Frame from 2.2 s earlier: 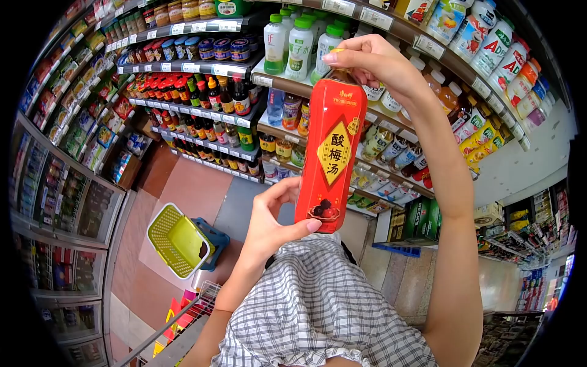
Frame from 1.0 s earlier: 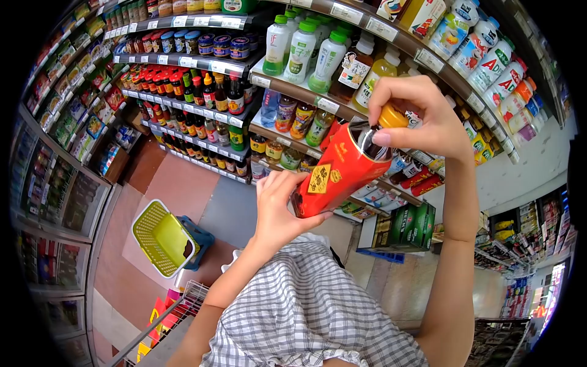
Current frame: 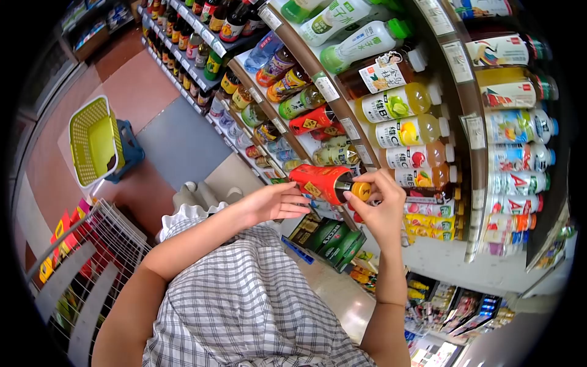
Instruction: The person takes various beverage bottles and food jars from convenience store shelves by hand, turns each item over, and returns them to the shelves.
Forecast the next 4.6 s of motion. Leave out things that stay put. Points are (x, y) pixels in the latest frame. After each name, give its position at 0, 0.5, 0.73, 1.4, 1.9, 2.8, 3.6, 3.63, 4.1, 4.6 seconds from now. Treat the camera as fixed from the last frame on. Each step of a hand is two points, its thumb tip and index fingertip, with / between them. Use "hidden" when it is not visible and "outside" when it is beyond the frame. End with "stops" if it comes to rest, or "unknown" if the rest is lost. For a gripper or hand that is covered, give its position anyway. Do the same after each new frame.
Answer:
red plum drink bottle: (326, 183) (330, 161) (327, 156) (326, 148) (328, 145) (329, 137) (327, 139) (327, 139) (330, 135) (330, 135)
left hand: (293, 182)/(306, 192) (312, 161)/(322, 167) (314, 155)/(323, 160) (314, 144)/(321, 151) (317, 142)/(320, 148) (320, 126)/(325, 134) (311, 135)/(309, 140) (310, 135)/(307, 140) (296, 134)/(294, 133) (290, 113)/(295, 117)
right hand: (349, 193)/(359, 182) (337, 186)/(341, 176) (332, 180)/(337, 171) (332, 165)/(335, 156) (336, 168)/(339, 155) (333, 185)/(331, 177) (327, 185)/(325, 175) (326, 184)/(324, 175) (317, 178)/(314, 166) (306, 114)/(321, 107)

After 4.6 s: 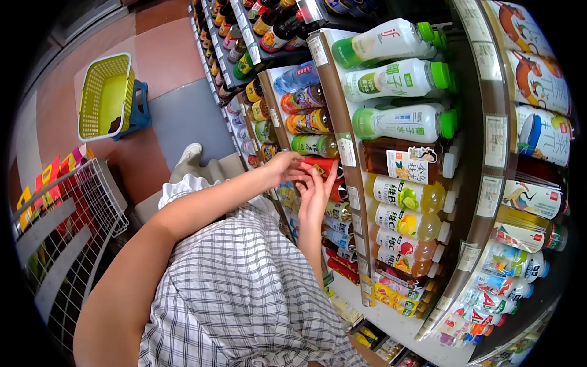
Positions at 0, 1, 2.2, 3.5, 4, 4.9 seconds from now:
green tea bottle with lime cap: (315, 145) (307, 153) (292, 158) (295, 122) (291, 117) (287, 120)
left hand: (302, 156)/(306, 160) (299, 140)/(301, 166) (263, 176)/(291, 133) (275, 157)/(277, 69) (272, 153)/(273, 67) (268, 158)/(263, 75)
right hand: (317, 170)/(335, 162) (302, 153)/(319, 156) (306, 159)/(328, 141) (282, 148)/(324, 74) stops

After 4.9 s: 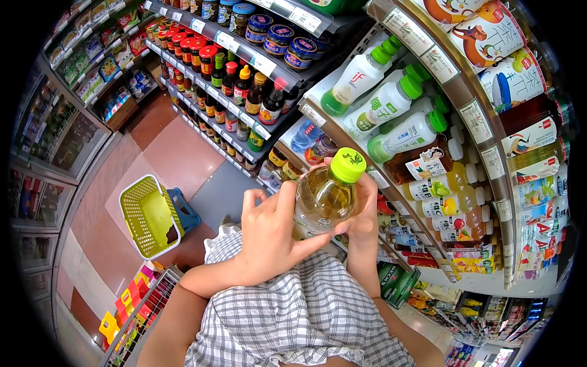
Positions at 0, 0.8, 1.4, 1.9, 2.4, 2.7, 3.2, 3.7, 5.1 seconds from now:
green tea bottle with lime cap: (325, 196) (316, 202) (309, 223) (304, 249) (334, 255) (345, 251) (335, 246) (344, 226) (338, 211)
left hand: (328, 235)/(297, 188) (325, 233)/(293, 186) (327, 225)/(310, 179) (311, 225)/(325, 199) (319, 237)/(324, 203) (312, 219)/(312, 220) (331, 222)/(341, 223) (341, 206)/(347, 204) (346, 190)/(355, 192)
right hand: (333, 233)/(330, 160) (319, 233)/(326, 164) (318, 193)/(336, 146) (323, 169)/(331, 163) (343, 210)/(360, 199) (364, 209)/(375, 207) (353, 227)/(362, 221) (354, 219)/(361, 211) (359, 190)/(370, 183)

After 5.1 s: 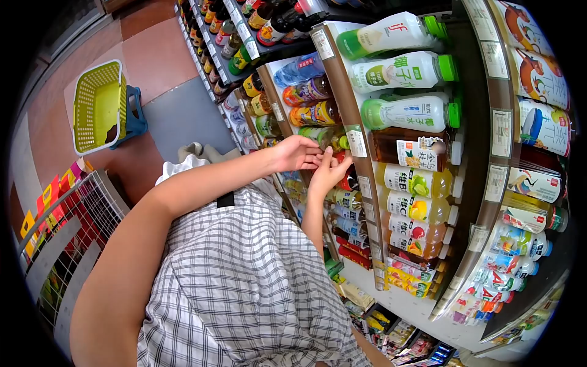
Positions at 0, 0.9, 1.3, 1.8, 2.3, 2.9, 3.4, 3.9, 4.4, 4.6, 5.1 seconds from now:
green tea bottle with lime cap: (323, 138) (303, 127) (303, 127) (303, 127) (303, 127) (303, 127) hidden hidden hidden hidden hidden
iced tea bottle with yellow cap: (315, 114) (315, 114) (315, 114) (315, 114) (310, 113) (307, 114) (312, 122) (339, 120) (328, 116) (322, 110) (337, 112)
left hand: (315, 143)/(323, 149) (295, 123)/(302, 127) (292, 124)/(297, 129) (287, 121)/(293, 127) (283, 117)/(290, 124) (285, 121)/(293, 129) (287, 117)/(297, 94) (305, 139)/(325, 94) (319, 96)/(342, 60) (321, 95)/(341, 54) (325, 108)/(342, 55)
right hand: (329, 149)/(343, 148) (328, 152)/(348, 146) (320, 151)/(350, 141) (323, 118)/(342, 115) (326, 116)/(342, 112) (301, 113)/(316, 112) (329, 120)/(342, 116) (368, 125)/(390, 97) (358, 232)/(400, 181) (331, 244)/(354, 227) (388, 140)/(438, 115)

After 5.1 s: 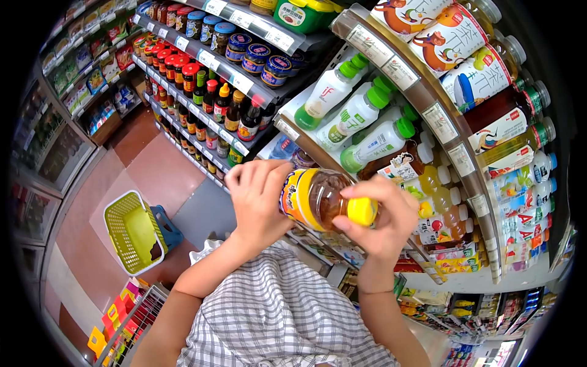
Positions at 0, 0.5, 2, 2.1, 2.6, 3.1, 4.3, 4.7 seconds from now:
iced tea bottle with yellow cap: (310, 197) (333, 221) (334, 198) (332, 199) (321, 172) (318, 200) (277, 207) (298, 200)
left hand: (302, 198)/(291, 168) (324, 258)/(326, 199) (327, 239)/(317, 183) (326, 237)/(319, 179) (320, 200)/(305, 153) (314, 219)/(317, 183) (299, 211)/(309, 206) (303, 197)/(312, 196)
right hand: (328, 217)/(347, 190) (371, 239)/(353, 204) (356, 217)/(339, 176) (353, 221)/(338, 177) (326, 158)/(341, 142) (326, 144)/(329, 136) (319, 197)/(331, 195) (315, 206)/(324, 201)

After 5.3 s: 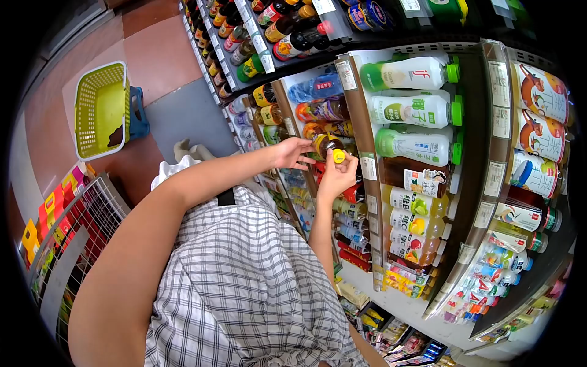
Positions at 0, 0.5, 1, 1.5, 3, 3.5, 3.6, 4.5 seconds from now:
iced tea bottle with yellow cap: (328, 146) (323, 141) (318, 137) (304, 134) (304, 134) (304, 134) (304, 134) hidden
iced tea bottle with purple cap: (322, 110) (322, 110) (322, 110) (322, 110) (318, 112) (315, 120) (315, 121) (365, 155)
left hand: (312, 140)/(319, 146) (312, 144)/(313, 140) (304, 144)/(305, 144) (301, 140)/(303, 144) (292, 131)/(296, 135) (290, 129)/(293, 129) (291, 135)/(293, 118) (340, 205)/(336, 174)
right hand: (331, 151)/(341, 154) (340, 138)/(347, 141) (346, 130)/(341, 149) (338, 140)/(357, 140) (327, 110)/(342, 115) (320, 121)/(330, 124) (322, 125)/(333, 126) (445, 153)/(434, 123)

